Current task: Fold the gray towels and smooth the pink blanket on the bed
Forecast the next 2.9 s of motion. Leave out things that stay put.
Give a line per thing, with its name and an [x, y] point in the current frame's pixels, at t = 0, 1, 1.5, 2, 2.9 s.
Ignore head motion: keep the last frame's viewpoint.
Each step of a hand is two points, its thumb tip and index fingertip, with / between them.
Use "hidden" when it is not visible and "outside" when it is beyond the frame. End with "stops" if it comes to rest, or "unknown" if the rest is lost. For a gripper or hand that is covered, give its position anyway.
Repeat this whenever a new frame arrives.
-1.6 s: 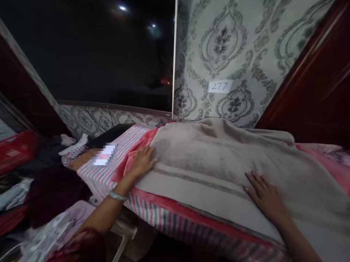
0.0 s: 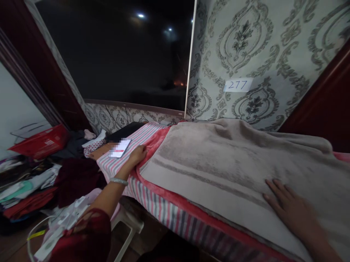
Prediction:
pink fleece blanket: [153, 145] [288, 183] outside outside hidden
right hand: [266, 195]/[265, 181] [263, 189]/[262, 176] [263, 187]/[266, 173] outside unknown

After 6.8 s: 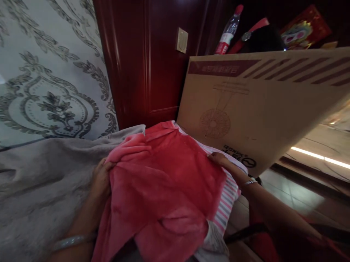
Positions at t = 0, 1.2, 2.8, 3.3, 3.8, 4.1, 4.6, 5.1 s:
pink fleece blanket: [164, 186] [171, 179] [172, 182] [178, 178] [155, 168] [172, 173] [188, 176] [200, 167]
gray towel: [44, 200] [44, 200] [44, 200] [44, 200] [44, 200] [44, 200] [6, 245] [71, 211]
left hand: [116, 161]/[115, 161] [122, 163]/[120, 159] [138, 157]/[134, 143] [176, 192]/[181, 190] [189, 202]/[186, 202] [185, 202]/[186, 196] [125, 156]/[128, 152] [148, 169]/[149, 163]

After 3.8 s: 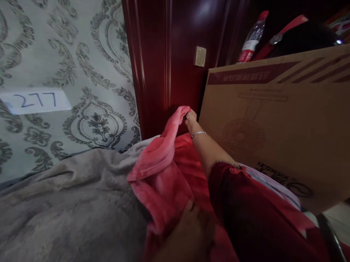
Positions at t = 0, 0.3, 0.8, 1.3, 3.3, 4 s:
pink fleece blanket: [175, 182] [193, 189] [213, 198] [226, 186] hidden [203, 172]
gray towel: [68, 215] [68, 215] [55, 240] [98, 219] [93, 205] [93, 205]
left hand: [214, 229]/[210, 228] [208, 227]/[210, 220] [147, 167]/[150, 163] [167, 181]/[169, 175] [170, 187]/[172, 180] [177, 193]/[179, 182]

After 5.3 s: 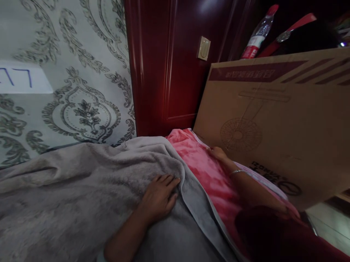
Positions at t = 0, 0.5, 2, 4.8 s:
pink fleece blanket: [208, 175] [220, 182] [239, 190] hidden
gray towel: [82, 204] [82, 204] outside outside
left hand: [175, 195]/[182, 181] [175, 192]/[181, 182] outside unknown
right hand: [207, 149]/[209, 153] [236, 166]/[238, 170] [237, 234]/[231, 220] unknown

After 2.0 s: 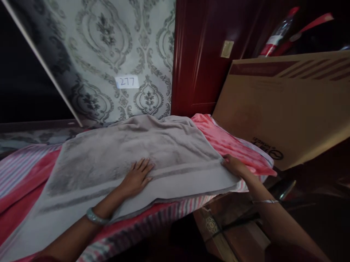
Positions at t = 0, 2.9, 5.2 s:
pink fleece blanket: [230, 144] [31, 156] [180, 119]
gray towel: [134, 164] [151, 165] [144, 162]
left hand: [150, 178]/[153, 167] [31, 160]/[32, 166] [83, 135]/[82, 139]

